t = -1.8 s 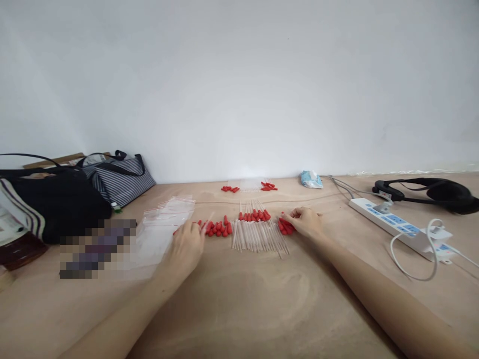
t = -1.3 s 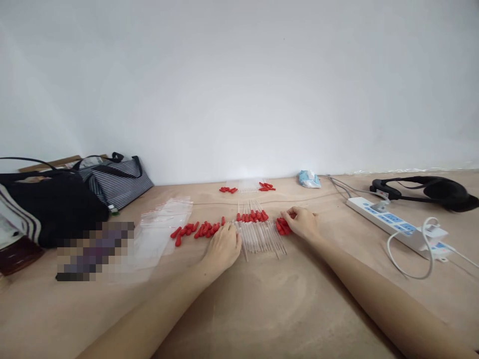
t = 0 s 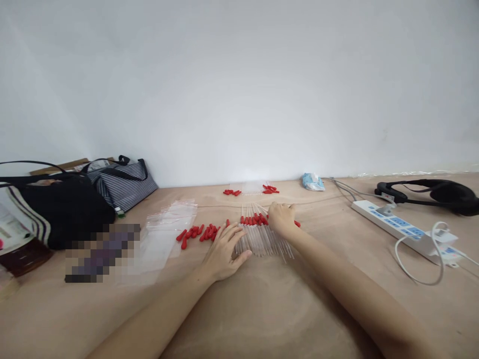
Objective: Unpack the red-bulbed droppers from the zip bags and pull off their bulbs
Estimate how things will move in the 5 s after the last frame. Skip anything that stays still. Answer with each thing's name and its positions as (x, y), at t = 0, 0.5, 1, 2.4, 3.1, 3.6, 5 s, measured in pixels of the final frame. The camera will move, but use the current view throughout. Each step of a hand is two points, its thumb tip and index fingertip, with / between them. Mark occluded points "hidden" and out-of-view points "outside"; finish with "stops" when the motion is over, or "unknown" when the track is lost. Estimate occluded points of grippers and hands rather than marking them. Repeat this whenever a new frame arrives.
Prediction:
clear glass dropper tube: (266, 210) (250, 254) (216, 248) hidden hidden hidden hidden
red rubber bulb: (269, 218) (263, 252) (283, 246) hidden hidden hidden hidden
clear glass dropper tube: hidden hidden hidden hidden hidden (250, 251) (268, 230)
red rubber bulb: hidden (270, 220) (270, 220) (270, 220) (271, 209) (263, 249) (298, 219)
left hand: (247, 252)/(248, 234) (243, 256)/(247, 252) (222, 248)/(223, 253) (251, 258)/(255, 243) (243, 254)/(248, 245) (246, 250)/(246, 252) (269, 244)/(272, 242)
right hand: (273, 214)/(272, 214) (262, 253)/(257, 246) (274, 245)/(272, 247) (292, 210)/(294, 218) (272, 211)/(276, 217) (265, 250)/(260, 246) (288, 216)/(288, 218)

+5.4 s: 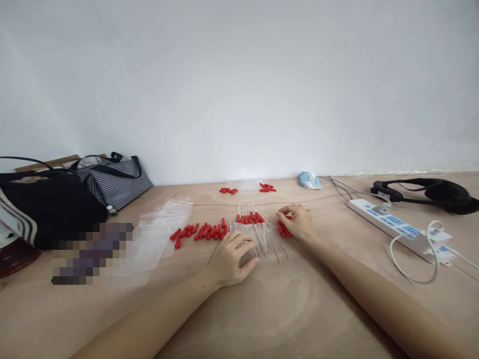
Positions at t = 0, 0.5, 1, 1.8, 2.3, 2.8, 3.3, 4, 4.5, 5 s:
clear glass dropper tube: hidden (259, 209) (247, 246) (249, 258) (232, 229) (263, 228) hidden hidden hidden hidden
red rubber bulb: (260, 217) (261, 216) (259, 243) (263, 255) (287, 222) (279, 215) hidden hidden hidden hidden
clear glass dropper tube: hidden hidden hidden hidden hidden hidden hidden (254, 229) (247, 255) (233, 243)
red rubber bulb: hidden hidden (261, 219) (261, 219) (261, 219) (261, 219) (261, 219) (267, 231) (257, 254) (274, 236)
left hand: (256, 257)/(258, 246) (238, 251)/(242, 247) (244, 247)/(247, 243) (245, 257)/(244, 260) (223, 243)/(232, 229) (266, 239)/(266, 241) (248, 254)/(248, 246) (237, 248)/(240, 228) (244, 253)/(245, 256) (227, 246)/(232, 243)
right hand: (277, 213)/(278, 215) (260, 213)/(262, 218) (264, 246)/(261, 244) (263, 260)/(265, 263) (286, 219)/(281, 217) (271, 216)/(275, 218) (265, 213)/(269, 217) (264, 230)/(268, 233) (259, 255)/(257, 253) (277, 238)/(274, 239)

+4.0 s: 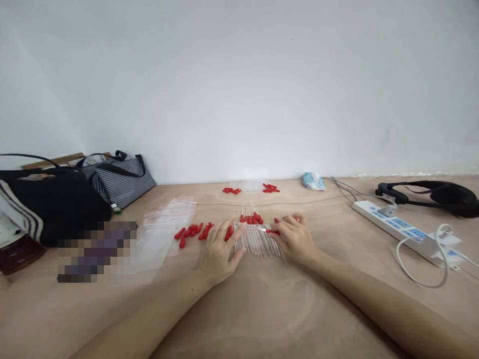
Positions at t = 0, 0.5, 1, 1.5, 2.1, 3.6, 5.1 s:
clear glass dropper tube: (259, 229) (253, 255) (239, 243) (261, 227) hidden hidden hidden
red rubber bulb: (272, 231) (262, 254) (280, 236) (285, 206) hidden hidden hidden
clear glass dropper tube: hidden hidden hidden hidden hidden (257, 241) (270, 227)
red rubber bulb: hidden hidden hidden hidden hidden (274, 242) (291, 210)
left hand: (242, 247)/(246, 228) (250, 253)/(251, 256) (233, 246)/(238, 243) (258, 232)/(265, 229) (288, 272)/(277, 236) (241, 246)/(247, 233) (270, 238)/(269, 243)
right hand: (270, 230)/(273, 233) (264, 255)/(263, 253) (283, 238)/(279, 239) (283, 209)/(283, 209) (278, 214)/(280, 218) (277, 240)/(278, 243) (284, 209)/(286, 210)

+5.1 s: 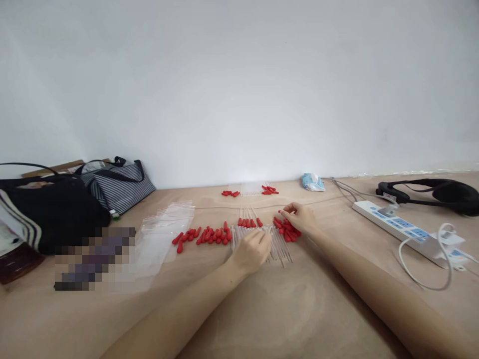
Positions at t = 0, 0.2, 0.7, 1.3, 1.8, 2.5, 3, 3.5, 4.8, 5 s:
clear glass dropper tube: (268, 230) (277, 242) hidden hidden hidden hidden hidden hidden hidden hidden
clear glass dropper tube: (253, 212) (253, 212) (253, 212) (256, 213) (254, 251) (250, 255) (239, 236) (264, 232) hidden hidden
red rubber bulb: (260, 222) (260, 222) (260, 222) (261, 222) (268, 248) (263, 255) (286, 228) (289, 212) hidden hidden
left hand: (269, 241)/(268, 247) (283, 253)/(277, 257) (288, 261)/(279, 249) (229, 251)/(231, 247) (246, 251)/(250, 243) (244, 253)/(244, 256) (228, 241)/(236, 237) (265, 242)/(268, 245) (278, 262)/(276, 240) (278, 262)/(276, 240)
right hand: (283, 211)/(284, 212) (280, 214)/(283, 217) (273, 208)/(276, 214) (260, 219)/(264, 222) (268, 250)/(268, 251) (264, 256)/(263, 256) (288, 230)/(280, 225) (285, 212)/(287, 214) (266, 225)/(271, 226) (267, 226)/(269, 229)

